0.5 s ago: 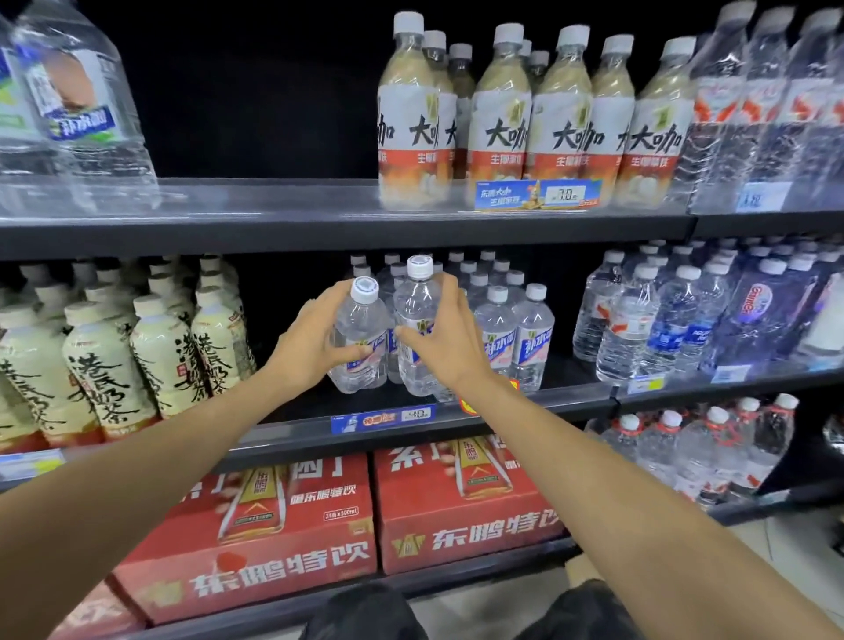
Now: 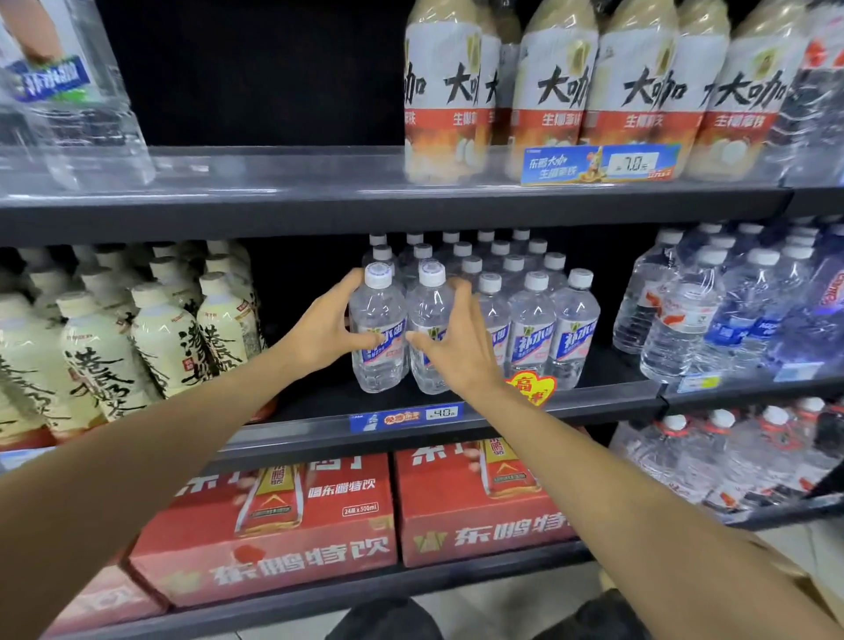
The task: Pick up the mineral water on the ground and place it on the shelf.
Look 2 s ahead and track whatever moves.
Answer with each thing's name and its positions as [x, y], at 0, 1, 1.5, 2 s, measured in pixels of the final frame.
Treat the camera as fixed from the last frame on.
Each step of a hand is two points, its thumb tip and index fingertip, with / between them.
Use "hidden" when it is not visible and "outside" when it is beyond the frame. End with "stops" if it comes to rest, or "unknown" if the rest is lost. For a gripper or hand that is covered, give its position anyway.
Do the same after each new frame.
clear water bottle with white cap and blue label: [378, 333] [384, 348] [391, 346] [391, 349]
right hand: [407, 331]/[446, 283] [413, 342]/[453, 291] [431, 340]/[458, 295] [447, 332]/[454, 300]

